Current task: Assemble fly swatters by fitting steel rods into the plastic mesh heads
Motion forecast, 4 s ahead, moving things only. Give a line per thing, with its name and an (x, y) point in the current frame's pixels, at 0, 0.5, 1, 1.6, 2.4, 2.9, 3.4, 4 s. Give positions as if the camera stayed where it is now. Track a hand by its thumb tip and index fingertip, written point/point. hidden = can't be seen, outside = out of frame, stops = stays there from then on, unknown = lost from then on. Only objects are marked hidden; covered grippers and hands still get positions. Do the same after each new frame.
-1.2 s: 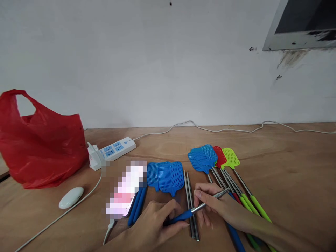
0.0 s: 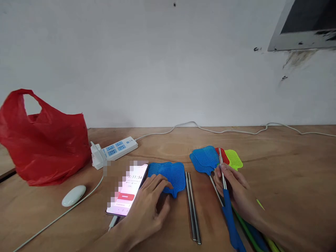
steel rod: hidden (218, 174) (216, 176) (214, 179) (206, 202) (206, 197) stops
blue handle grip: hidden (229, 216) (229, 218) (241, 219) (250, 229) (247, 228) stops
blue mesh swatter head: (173, 178) (174, 181) (174, 183) (176, 185) (171, 179) (172, 183) (173, 182) (171, 186)
left hand: (167, 196)/(174, 194) (167, 200)/(171, 187) (168, 202)/(165, 186) (171, 205)/(166, 184) (170, 191)/(160, 180) (169, 192)/(163, 173) (176, 206)/(170, 179) (173, 202)/(166, 187)

